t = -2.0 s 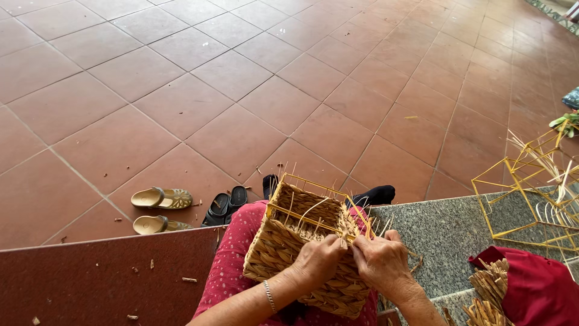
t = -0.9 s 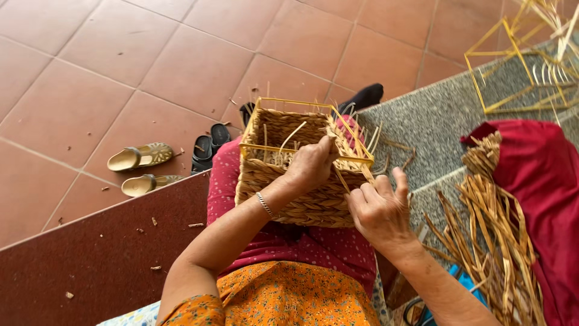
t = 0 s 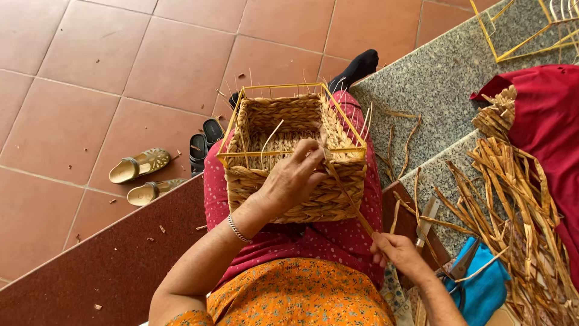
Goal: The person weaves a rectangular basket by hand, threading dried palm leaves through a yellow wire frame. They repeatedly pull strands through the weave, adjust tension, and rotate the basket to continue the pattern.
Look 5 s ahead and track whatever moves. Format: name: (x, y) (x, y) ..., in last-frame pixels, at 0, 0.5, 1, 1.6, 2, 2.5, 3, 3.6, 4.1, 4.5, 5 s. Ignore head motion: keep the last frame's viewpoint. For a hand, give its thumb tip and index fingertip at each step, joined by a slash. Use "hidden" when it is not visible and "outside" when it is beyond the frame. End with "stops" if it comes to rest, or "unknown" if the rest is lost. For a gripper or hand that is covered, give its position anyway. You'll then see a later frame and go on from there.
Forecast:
woven basket with yellow wire frame: (291, 154) (288, 160) (287, 160) (286, 164) (288, 164) (288, 168) (280, 169) (312, 163) (315, 163) (297, 156) (278, 154)
dried palm leaf strand: (356, 210) (335, 185) (341, 208) (348, 233) (348, 235) (350, 238) (327, 191) (372, 236) (367, 232) (362, 231) (338, 230)
dried palm leaf strand: hidden hidden hidden hidden hidden hidden hidden (486, 231) (479, 234) (476, 220) (411, 183)
left hand: (324, 173)/(325, 150) (321, 161)/(322, 155) (325, 172)/(331, 168) (320, 175)/(325, 171) (316, 170)/(321, 158) (323, 173)/(316, 170) (315, 176)/(315, 172) (323, 172)/(323, 166) (320, 173)/(322, 165) (314, 194)/(332, 180) (304, 198)/(315, 181)
right hand: (373, 237)/(370, 250) (341, 178)/(340, 163) (328, 190)/(330, 173) (344, 190)/(354, 187) (357, 175)/(361, 179) (357, 172)/(365, 177) (329, 199)/(343, 205) (439, 195)/(438, 194) (452, 197)/(455, 198) (421, 188)/(425, 187) (325, 170)/(336, 163)

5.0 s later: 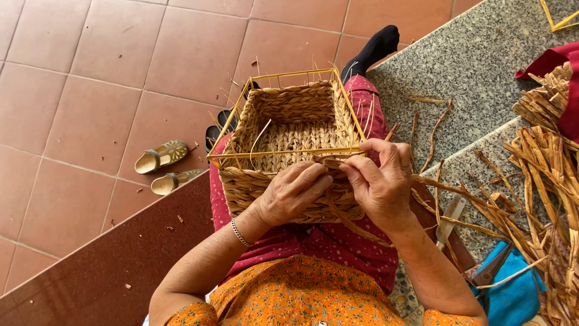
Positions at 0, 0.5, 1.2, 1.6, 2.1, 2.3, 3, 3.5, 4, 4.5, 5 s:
woven basket with yellow wire frame: (289, 150) (290, 150) (284, 172) (281, 167) (286, 149) (282, 151) (283, 160) (280, 163) (280, 171) (285, 190) (280, 183)
dried palm leaf strand: (355, 228) (369, 226) hidden hidden hidden hidden hidden hidden hidden hidden hidden
dried palm leaf strand: (434, 184) (437, 193) (358, 176) (367, 152) (353, 170) (371, 159) (445, 228) (351, 169) (351, 169) (344, 163) (375, 158)
left hand: (318, 195)/(329, 178) (334, 172)/(340, 159) (339, 172)/(349, 157) (336, 172)/(343, 150) (332, 157)/(330, 154) (334, 146)/(339, 135) (339, 161)/(339, 157) (336, 162)/(347, 147) (345, 169)/(341, 161) (349, 179)/(359, 165) (341, 186)/(355, 182)
right hand: (339, 166)/(351, 159) (349, 173)/(360, 166) (371, 183)/(376, 175) (384, 148)/(386, 140) (358, 157)/(371, 155) (373, 168)/(386, 163) (535, 245)/(551, 240) (343, 187)/(345, 175) (365, 164)/(359, 159) (366, 166)/(364, 170) (402, 140)/(403, 144)

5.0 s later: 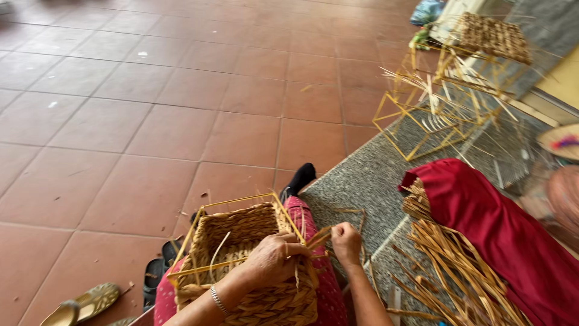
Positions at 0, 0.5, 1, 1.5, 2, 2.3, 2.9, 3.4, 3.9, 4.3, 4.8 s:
woven basket with yellow wire frame: (244, 268) (254, 244) (249, 246) (248, 248) (243, 250) (244, 247) (248, 245) (247, 255) (255, 251) (259, 244) (276, 246)
dried palm leaf strand: (318, 238) (355, 229) (346, 232) (315, 252) (303, 243) hidden hidden hidden (310, 239) (287, 242) (277, 271)
left hand: (296, 261)/(307, 255) (302, 236)/(309, 223) (297, 247)/(297, 243) (297, 247)/(299, 239) (293, 243)/(296, 241) (282, 248)/(281, 241) (298, 246)/(298, 231) (312, 241)/(303, 242) (260, 222)/(250, 224) (213, 231)/(209, 231) (185, 252)/(190, 248)
right hand: (337, 226)/(339, 229) (388, 215)/(385, 216) (395, 217)/(389, 214) (313, 262)/(314, 249) (310, 241)/(306, 238) (312, 239)/(308, 239) (312, 235)/(310, 240) (313, 237)/(310, 241) (356, 216)/(355, 211) (333, 206)/(338, 199) (338, 230)/(353, 218)

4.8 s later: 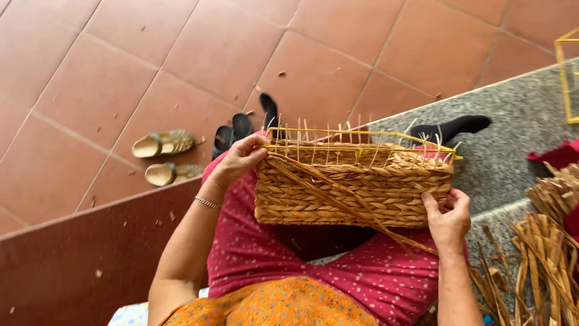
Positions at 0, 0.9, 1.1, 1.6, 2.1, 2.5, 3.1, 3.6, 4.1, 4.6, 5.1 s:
woven basket with yellow wire frame: (355, 181) (352, 170) (353, 169) (355, 169) (355, 171) (356, 171) (354, 171) (356, 176) (341, 179) (356, 170) (353, 166)
dried palm leaf strand: (348, 206) (379, 202) (365, 200) (334, 196) (401, 238) (400, 236) (332, 198) (343, 202) (354, 221) (361, 211) (382, 220)
dried palm leaf strand: hidden hidden hidden hidden hidden hidden hidden hidden (508, 307) (413, 183) (360, 174)
left hand: (266, 149)/(270, 146) (280, 153)/(285, 144) (291, 161)/(288, 152) (288, 160)/(283, 155) (269, 154)/(268, 152) (268, 161)/(269, 157) (285, 153)/(281, 149) (276, 145)/(276, 140) (269, 149)/(265, 143) (274, 154)/(271, 147) (273, 166)/(272, 163)
right hand: (427, 193)/(452, 188) (295, 151)/(298, 150) (295, 149)/(299, 151) (297, 155)/(308, 156) (299, 160)/(311, 164) (298, 159)/(311, 163) (318, 160)/(329, 161) (434, 218)/(439, 219) (493, 239)/(497, 239) (430, 187)/(432, 184) (285, 158)/(291, 157)

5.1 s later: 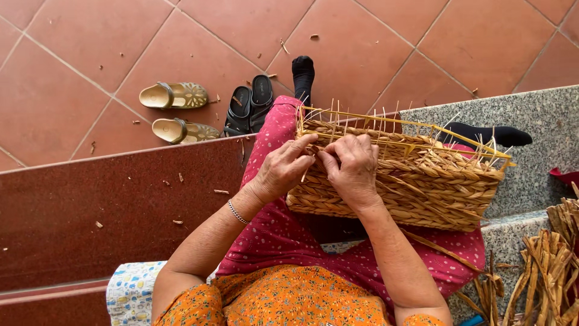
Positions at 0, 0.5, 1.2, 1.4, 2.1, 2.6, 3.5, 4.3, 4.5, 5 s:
dried palm leaf strand: (403, 186) (408, 188) (439, 179) (430, 182) (428, 192) (445, 198) hidden hidden hidden hidden
left hand: (306, 161)/(306, 159) (315, 139)/(322, 116) (330, 158)/(330, 139) (318, 154)/(320, 150) (332, 142)/(335, 140) (341, 165)/(346, 149) (334, 147)/(346, 133) (349, 166)/(352, 152) (340, 166)/(342, 163) (345, 147)/(353, 128)
right hand: (321, 155)/(328, 155) (331, 176)/(342, 170) (357, 147)/(359, 142) (342, 152)/(359, 152) (352, 175)/(358, 171) (366, 153)/(370, 149) (390, 175)/(401, 171) (367, 160)/(378, 157) (362, 161)/(378, 161) (427, 185)/(441, 182)

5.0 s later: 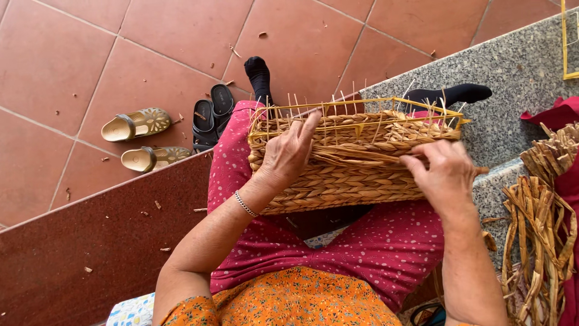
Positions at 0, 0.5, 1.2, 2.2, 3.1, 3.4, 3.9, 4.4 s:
woven basket with yellow wire frame: (355, 159) (356, 160) (358, 163) (349, 168) (359, 163) (353, 158) (349, 155) (343, 158)
dried palm leaf strand: hidden hidden hidden (485, 299) (439, 193) (400, 174) (401, 163) (405, 168)
left hand: (307, 138)/(310, 118) (315, 149)/(327, 132) (320, 158)/(321, 152) (316, 146)/(317, 144) (311, 158)/(315, 155) (310, 165)/(312, 161) (313, 139)/(310, 118) (316, 143)/(321, 136)
right hand: (396, 157)/(408, 151) (343, 167)/(346, 159) (335, 148)/(347, 145) (462, 239)/(469, 239) (372, 170)/(378, 170) (324, 152)/(331, 150) (334, 152)/(340, 148) (341, 164)/(347, 162)

